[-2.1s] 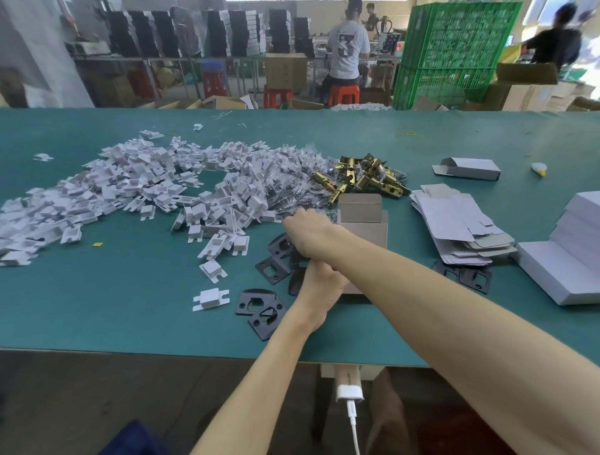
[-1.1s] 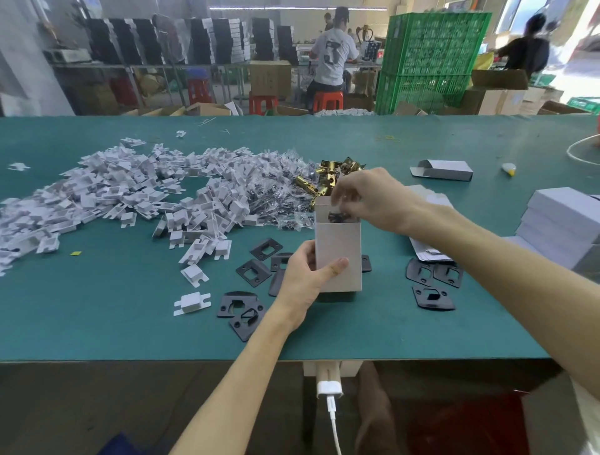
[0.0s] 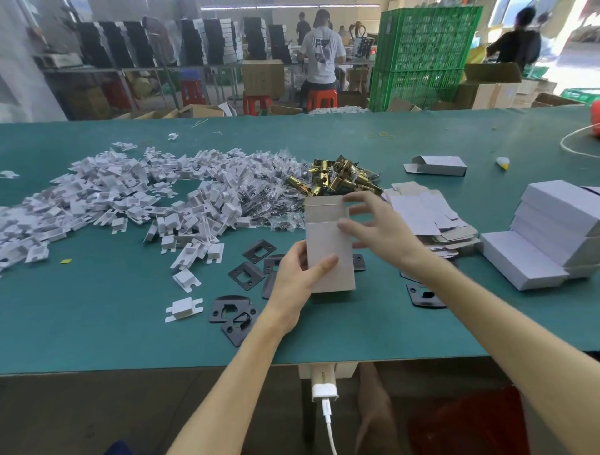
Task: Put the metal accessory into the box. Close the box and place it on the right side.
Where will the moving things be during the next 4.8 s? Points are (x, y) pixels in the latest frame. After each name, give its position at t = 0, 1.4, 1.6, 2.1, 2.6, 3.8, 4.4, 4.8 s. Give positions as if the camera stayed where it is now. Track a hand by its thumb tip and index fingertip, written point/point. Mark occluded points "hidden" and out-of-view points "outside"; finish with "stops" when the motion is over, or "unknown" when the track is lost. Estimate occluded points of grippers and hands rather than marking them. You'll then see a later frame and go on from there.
white cardboard box: (330, 253) (334, 277) (334, 279) (335, 285) (339, 284) (314, 260) (346, 253) (340, 253)
left hand: (335, 255)/(323, 241) (315, 251)/(317, 247) (315, 246)/(320, 249) (322, 252)/(327, 244) (328, 250)/(329, 243) (289, 238)/(296, 228) (320, 241)/(322, 228) (318, 241)/(295, 205)
right hand: (341, 221)/(344, 198) (345, 250)/(340, 241) (345, 252)/(337, 246) (342, 253)/(333, 249) (343, 250)/(339, 244) (321, 263)/(320, 255) (353, 241)/(357, 239) (352, 240)/(352, 244)

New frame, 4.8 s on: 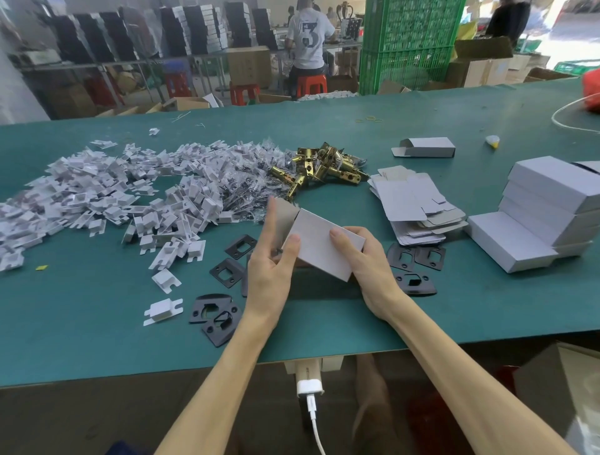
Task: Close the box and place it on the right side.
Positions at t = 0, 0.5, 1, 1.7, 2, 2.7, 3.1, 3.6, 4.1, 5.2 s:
white cardboard box: (322, 244) (319, 246) (324, 248) (326, 251) (326, 252) (326, 257) (327, 257) (327, 258) (329, 257) (319, 256)
left hand: (298, 233)/(271, 197) (294, 234)/(250, 200) (297, 240)/(290, 217) (295, 235)/(295, 226) (290, 236)/(301, 232) (287, 229)/(300, 225) (291, 230)/(298, 221) (287, 231)/(298, 219) (308, 242)/(293, 218) (287, 237)/(281, 221)
right hand: (334, 230)/(336, 234) (331, 230)/(332, 237) (332, 231)/(336, 236) (331, 234)/(339, 238) (330, 235)/(339, 238) (327, 236)/(338, 244) (328, 235)/(337, 245) (328, 234)/(336, 245) (327, 235)/(339, 245) (302, 274)/(312, 225)

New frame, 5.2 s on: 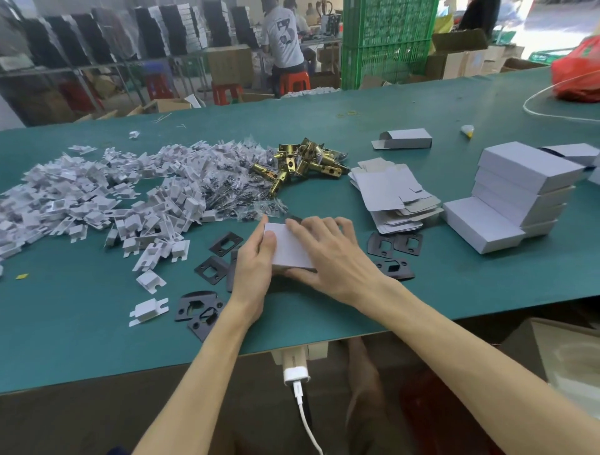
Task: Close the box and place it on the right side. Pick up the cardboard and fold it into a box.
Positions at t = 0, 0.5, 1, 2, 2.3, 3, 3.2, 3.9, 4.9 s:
white cardboard box: (298, 247) (324, 235) (480, 207) (492, 212) stops
white cardboard box blank: (388, 188) (388, 188) (388, 188) (388, 188) (388, 186) (375, 154) (316, 190) (270, 225) (264, 230)
left hand: (269, 231)/(263, 216) (277, 230)/(291, 226) (282, 242)/(297, 240) (284, 241)/(302, 244) (284, 238)/(302, 244) (285, 239)/(301, 243) (277, 230)/(293, 231) (287, 235)/(291, 218) (267, 229)/(270, 223)
right hand: (284, 267)/(293, 219) (315, 248)/(321, 207) (454, 208)/(483, 191) (369, 216)/(381, 184) (375, 212)/(387, 205) (400, 157)/(399, 179) (353, 187)/(341, 196) (319, 245)/(302, 247) (314, 231)/(298, 238)

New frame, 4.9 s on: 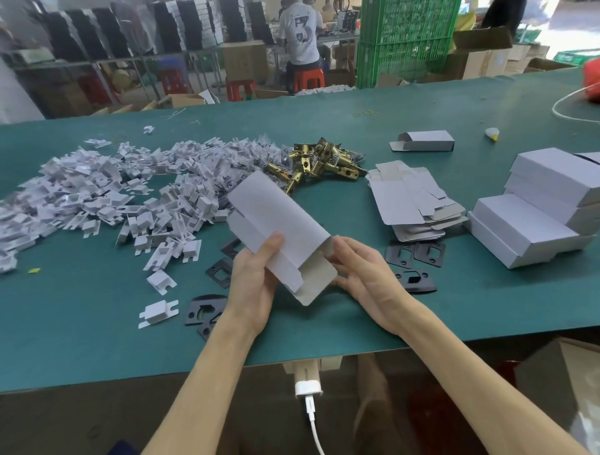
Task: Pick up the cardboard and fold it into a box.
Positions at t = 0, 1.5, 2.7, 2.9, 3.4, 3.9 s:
white cardboard box blank: (279, 235) (317, 271) (330, 262) (327, 268) (337, 267) (334, 273)
left hand: (283, 234)/(286, 227) (298, 240)/(308, 244) (319, 235)/(323, 259) (310, 226)/(323, 243) (318, 232)/(314, 222) (321, 238)/(317, 228)
right hand: (333, 238)/(315, 244) (333, 246)/(315, 264) (347, 233)/(326, 246) (342, 236)/(324, 252) (348, 227)/(340, 207) (347, 230)/(340, 217)

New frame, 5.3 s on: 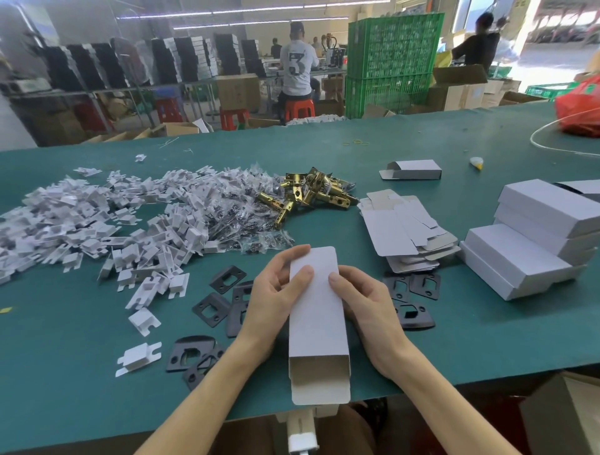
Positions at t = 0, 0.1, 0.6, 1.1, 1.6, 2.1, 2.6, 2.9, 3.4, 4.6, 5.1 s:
white cardboard box blank: (318, 319) (320, 316) (328, 321) (335, 328) (333, 330) (298, 278) (315, 259) (323, 253) (341, 274) (326, 274) (326, 275)
left hand: (311, 267)/(308, 247) (310, 265)/(304, 238) (311, 270)/(315, 266) (324, 272)/(327, 266) (322, 276)/(325, 269) (251, 243)/(268, 254) (270, 248)/(274, 235) (280, 255)/(282, 236) (286, 257)/(300, 247) (278, 259)/(290, 246) (275, 259)/(284, 248)
right hand: (333, 275)/(323, 272) (336, 272)/(327, 266) (339, 272)/(338, 271) (333, 275)/(334, 279) (332, 275)/(328, 281) (341, 265)/(322, 272) (349, 266)/(360, 256) (363, 262)/(369, 256) (363, 262)/(354, 268) (341, 273)/(336, 265) (336, 277)/(335, 269)

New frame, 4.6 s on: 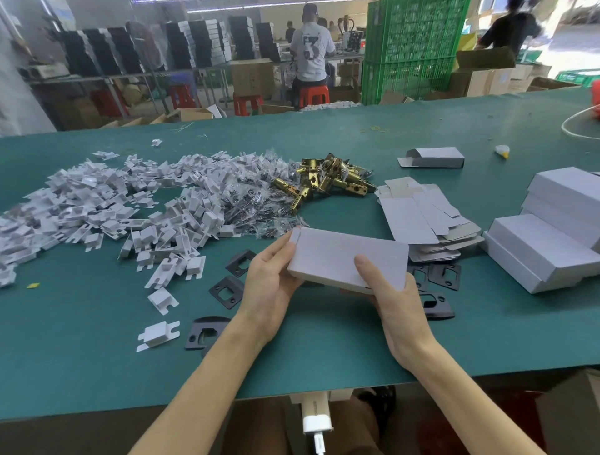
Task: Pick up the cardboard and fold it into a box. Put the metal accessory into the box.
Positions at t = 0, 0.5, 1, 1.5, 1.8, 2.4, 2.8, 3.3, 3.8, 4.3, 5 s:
white cardboard box blank: (344, 260) (343, 261) (342, 261) (350, 260) (350, 263) (319, 239) (343, 258) (354, 259) (307, 249) (287, 243) (292, 244)
left hand: (295, 243)/(307, 231) (291, 244)/(301, 233) (287, 243)/(307, 235) (302, 251)/(307, 234) (312, 257)/(310, 238) (285, 244)/(292, 229) (306, 254)/(318, 239) (357, 292)/(349, 250) (321, 252)/(322, 248) (301, 240)/(298, 240) (304, 239)/(299, 236)
right hand: (361, 259)/(354, 251) (355, 262)/(353, 255) (350, 262)/(354, 256) (364, 263)/(361, 253) (361, 263)/(362, 252) (346, 267)/(376, 227) (332, 284)/(361, 238) (353, 265)/(377, 227) (352, 259)/(349, 245) (303, 182)/(296, 171) (308, 212)/(307, 203)

